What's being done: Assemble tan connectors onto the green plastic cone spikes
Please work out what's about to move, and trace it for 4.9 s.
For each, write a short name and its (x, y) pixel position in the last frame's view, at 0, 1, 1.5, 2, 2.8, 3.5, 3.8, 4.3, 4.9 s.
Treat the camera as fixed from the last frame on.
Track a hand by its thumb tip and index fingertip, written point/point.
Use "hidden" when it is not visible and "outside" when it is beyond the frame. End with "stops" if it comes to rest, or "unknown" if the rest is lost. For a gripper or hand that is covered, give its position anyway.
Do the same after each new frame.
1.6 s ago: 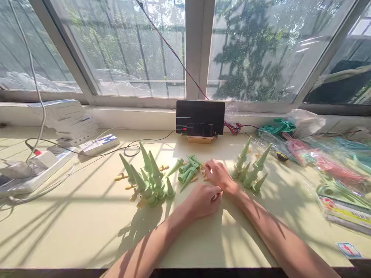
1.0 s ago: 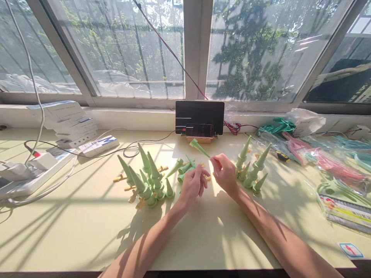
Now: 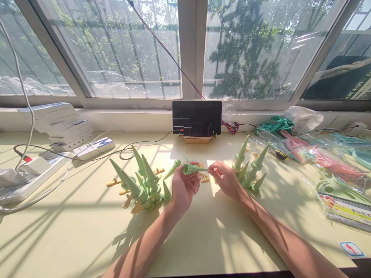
green plastic cone spike: (194, 169) (196, 162) (193, 162) (201, 165) (209, 168) (209, 168) (199, 162) (203, 167) (204, 168)
small tan connector: hidden hidden hidden hidden hidden (215, 166) (212, 165) (212, 166) (210, 173)
left hand: (187, 163)/(198, 164) (199, 166)/(195, 161) (195, 166)/(194, 161) (203, 168)/(205, 169) (213, 176)/(213, 173) (212, 178)/(212, 174) (202, 170)/(202, 167) (208, 174)/(207, 174) (209, 175)/(208, 176)
right hand: (209, 169)/(209, 174) (209, 172)/(206, 170) (207, 177)/(206, 175) (207, 179)/(206, 181) (211, 168)/(211, 172) (214, 165)/(216, 165) (212, 165)/(214, 165) (214, 165)/(214, 166) (212, 170)/(212, 173)

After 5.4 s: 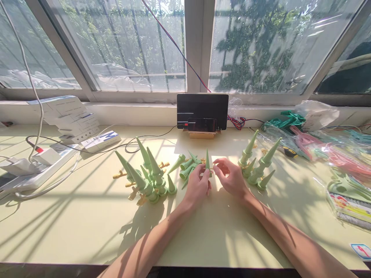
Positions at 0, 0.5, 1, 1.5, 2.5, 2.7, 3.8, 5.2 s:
right hand: (215, 166)/(214, 166) (213, 166)/(212, 166) (214, 166)/(212, 165) (212, 167)/(213, 167) (212, 167)/(212, 169) (211, 167)/(212, 171) (210, 165)/(213, 175) (212, 167)/(219, 175)

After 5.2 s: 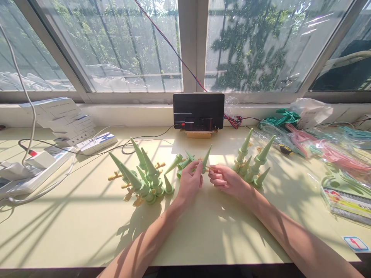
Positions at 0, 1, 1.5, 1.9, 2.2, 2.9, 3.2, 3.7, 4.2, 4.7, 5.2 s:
left hand: (205, 162)/(207, 164) (205, 165)/(203, 173) (204, 165)/(202, 173) (208, 166)/(205, 164) (208, 167)/(206, 164) (209, 170)/(206, 162) (208, 170)/(206, 161) (208, 170)/(209, 162) (206, 170)/(205, 162) (208, 171)/(209, 168) (209, 174)/(210, 167)
right hand: (209, 167)/(215, 174) (208, 170)/(210, 181) (208, 169)/(215, 179) (209, 166)/(209, 171) (209, 166)/(210, 171) (207, 166)/(214, 172) stops

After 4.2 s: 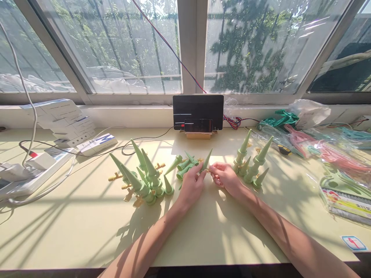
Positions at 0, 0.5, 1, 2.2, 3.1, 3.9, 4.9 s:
left hand: (205, 170)/(204, 163) (207, 171)/(209, 169) (208, 175)/(210, 167) (209, 175)/(210, 168) (209, 176)/(209, 164) stops

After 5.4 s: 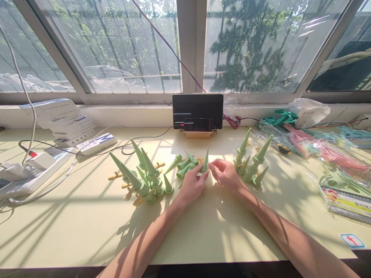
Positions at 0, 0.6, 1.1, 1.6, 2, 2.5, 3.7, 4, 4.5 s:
left hand: (210, 172)/(210, 165) (212, 170)/(216, 173) (211, 170)/(215, 173) (208, 170)/(207, 165) (209, 172)/(208, 172) (210, 172)/(200, 181) (209, 172)/(205, 178) (210, 170)/(215, 170) (210, 170)/(214, 170)
right hand: (208, 164)/(212, 171) (204, 172)/(212, 174) (205, 170)/(212, 173) (208, 167)/(208, 171) (208, 166)/(209, 172) (208, 167)/(209, 173) (208, 165)/(210, 173) (206, 167)/(210, 172) (204, 169)/(211, 173)

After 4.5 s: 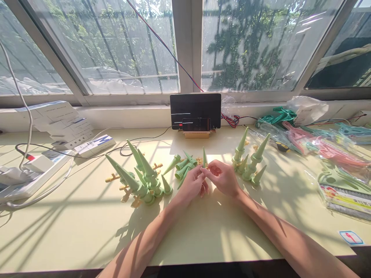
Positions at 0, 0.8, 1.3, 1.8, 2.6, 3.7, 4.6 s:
green plastic cone spike: (205, 161) (204, 166) (200, 172) (202, 176) (200, 173) stops
left hand: (209, 170)/(213, 170) (207, 174)/(205, 176) (206, 176)/(202, 173) (208, 173)/(207, 172) (220, 198)/(216, 204) (218, 200)/(215, 207) (219, 194)/(216, 204)
right hand: (202, 169)/(210, 173) (214, 156)/(214, 163) (214, 157)/(214, 164) (214, 156)/(215, 163) (217, 160)/(213, 155) (203, 161)/(200, 164) (206, 157)/(205, 160)

